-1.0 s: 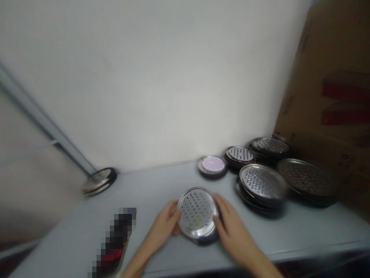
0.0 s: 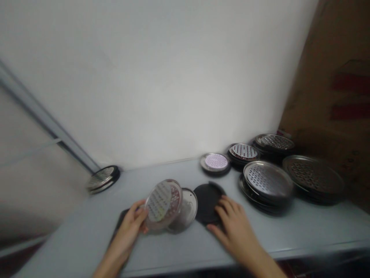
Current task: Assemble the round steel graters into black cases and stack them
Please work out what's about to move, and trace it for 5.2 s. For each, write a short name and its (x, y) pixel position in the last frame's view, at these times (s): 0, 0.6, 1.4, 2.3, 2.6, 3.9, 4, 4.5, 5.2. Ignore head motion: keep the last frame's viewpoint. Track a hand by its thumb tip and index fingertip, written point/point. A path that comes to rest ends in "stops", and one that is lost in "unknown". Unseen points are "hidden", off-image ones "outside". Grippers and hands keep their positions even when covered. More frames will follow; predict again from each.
black round case: (209, 204) (213, 197) stops
perforated steel grater lid with rim: (164, 205) (191, 238) (187, 241) (188, 245) (176, 220) stops
thin perforated steel disc: (160, 202) (189, 234) (187, 237) (187, 242) (187, 246) (187, 246) (187, 246) (187, 245) (171, 210)
plain round steel tray: (181, 209) (180, 196) (180, 196) (180, 196) (179, 196) (187, 193) (198, 200) (205, 205) (213, 204)
left hand: (155, 208)/(150, 203) (176, 222)/(176, 215) (188, 266)/(187, 215) (188, 261)/(184, 213) (165, 213)/(173, 210) (173, 216)/(179, 213) (182, 223)/(190, 221) (180, 268)/(183, 219) (169, 214)/(165, 193)
right hand: (211, 224)/(213, 211) (222, 213)/(218, 204) (219, 215)/(217, 206) (219, 215)/(217, 208) (219, 215)/(217, 208) (219, 215)/(218, 199) (223, 213)/(220, 195) (219, 212)/(218, 202) (232, 205)/(228, 194)

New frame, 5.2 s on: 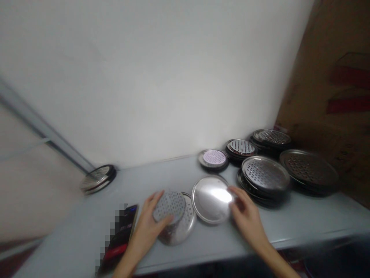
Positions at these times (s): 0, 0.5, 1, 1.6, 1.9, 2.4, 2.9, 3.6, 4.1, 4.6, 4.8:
thin perforated steel disc: (169, 208) (198, 201) (206, 206) (207, 210) (207, 211) (208, 211) (209, 209) (210, 210) (210, 208) (207, 199) (210, 204)
plain round steel tray: (212, 200) (211, 204) (211, 207) (211, 209) (211, 211) (213, 210) (214, 208) (214, 210) (215, 207) stops
left hand: (168, 212)/(163, 192) (198, 212)/(198, 183) (202, 214)/(205, 189) (204, 216)/(206, 191) (205, 220)/(206, 193) (208, 218)/(204, 190) (207, 220)/(204, 189) (208, 220)/(206, 189) (208, 219)/(206, 189) (205, 210)/(202, 182) (209, 215)/(205, 185)
right hand: (231, 200)/(227, 189) (229, 202)/(225, 193) (228, 203)/(224, 195) (228, 203)/(223, 196) (228, 203)/(223, 196) (229, 203)/(225, 194) (231, 201)/(227, 193) (232, 201)/(229, 193) stops

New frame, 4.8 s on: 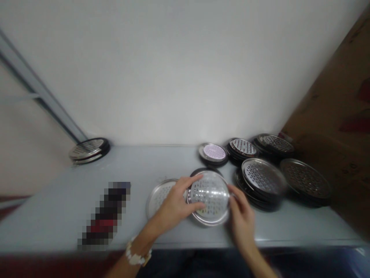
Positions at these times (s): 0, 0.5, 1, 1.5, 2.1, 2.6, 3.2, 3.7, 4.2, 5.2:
black round case: (208, 184) (208, 184) (208, 184) (208, 184) (208, 184) (208, 184) hidden hidden hidden (199, 192)
perforated steel grater lid with rim: (165, 202) (165, 202) (165, 202) (165, 202) (171, 202) (152, 187) (201, 182) (207, 188) (201, 189) (190, 189)
plain round steel tray: (210, 198) (212, 201) (211, 201) (209, 201) (209, 203) (209, 203) (209, 193) (207, 192) (201, 193) hidden
left hand: (204, 206)/(204, 177) (206, 212)/(207, 185) (204, 209)/(207, 185) (202, 207)/(205, 183) (175, 208)/(176, 204) (140, 193)/(140, 192) (184, 175)/(185, 170) (194, 182)/(189, 174) (191, 179)/(186, 172) (185, 197)/(182, 173)
right hand: (230, 196)/(227, 188) (234, 197)/(229, 188) (234, 197)/(229, 189) (226, 196)/(226, 187) (223, 198)/(224, 189) (222, 197)/(222, 188) (222, 184)/(224, 174) (230, 182)/(224, 172) (217, 186)/(215, 178) (207, 211)/(207, 190)

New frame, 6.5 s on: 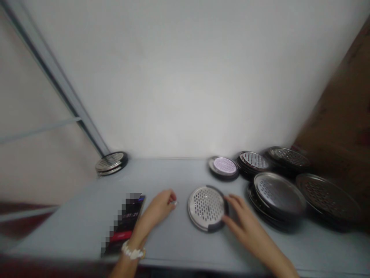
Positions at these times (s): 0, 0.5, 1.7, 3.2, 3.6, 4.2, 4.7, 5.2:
small metal wire clip: (175, 203) (174, 205) hidden (216, 220) (218, 224) (221, 221) (221, 224) (222, 221)
left hand: (172, 205)/(175, 202) (171, 208)/(175, 203) (174, 206)/(180, 204) (218, 219)/(219, 222) (221, 225)/(223, 226) (223, 226)/(220, 227) (220, 222)/(222, 227) (219, 223)/(222, 226)
right hand: (225, 216)/(223, 198) (227, 214)/(224, 197) (227, 215)/(224, 198) (215, 222)/(216, 239) (212, 230)/(210, 240) (220, 220)/(227, 243) (218, 229)/(217, 243) (224, 222)/(221, 235)

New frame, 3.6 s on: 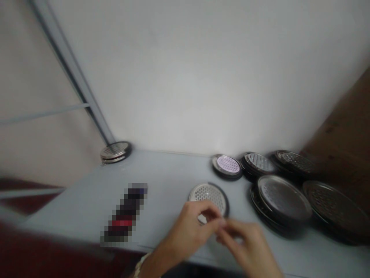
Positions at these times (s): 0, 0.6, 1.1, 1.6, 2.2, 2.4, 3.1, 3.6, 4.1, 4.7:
left hand: (223, 223)/(224, 224) (224, 224)/(221, 225) (221, 220)/(223, 225) (220, 221)/(224, 224) (225, 229)/(228, 233) (224, 223)/(227, 229) (224, 226)/(225, 244) (223, 226)/(225, 244) (219, 219)/(227, 224) (216, 211)/(219, 212)
right hand: (213, 227)/(210, 236) (222, 218)/(227, 241) (218, 226)/(216, 240) (225, 221)/(221, 233) (227, 222)/(222, 234) (226, 222)/(221, 234) (227, 224)/(219, 232) (226, 226)/(219, 235) (226, 224)/(220, 236) (214, 225)/(207, 230)

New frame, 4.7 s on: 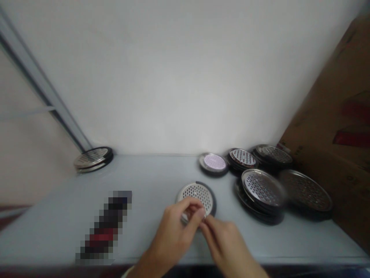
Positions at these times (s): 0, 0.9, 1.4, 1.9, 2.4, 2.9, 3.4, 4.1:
black round case: (198, 203) (198, 202) (188, 195) (194, 201) (193, 202) (191, 196) (189, 200) (189, 200)
small metal wire clip: (203, 219) (216, 201) (213, 201) (202, 210) (196, 215) (198, 211) (196, 209) (191, 217)
left hand: (202, 210)/(204, 211) (202, 228)/(207, 198) (176, 183)/(179, 176) (190, 201)/(194, 196) (191, 217)/(196, 223) (195, 212)/(199, 214) (192, 210)/(196, 212) (190, 217)/(190, 219)
right hand: (201, 224)/(195, 230) (216, 201)/(213, 208) (216, 199)/(212, 211) (203, 211)/(199, 213) (203, 218)/(196, 223) (205, 213)/(198, 219) (204, 211)/(197, 211) (198, 218)/(190, 220)

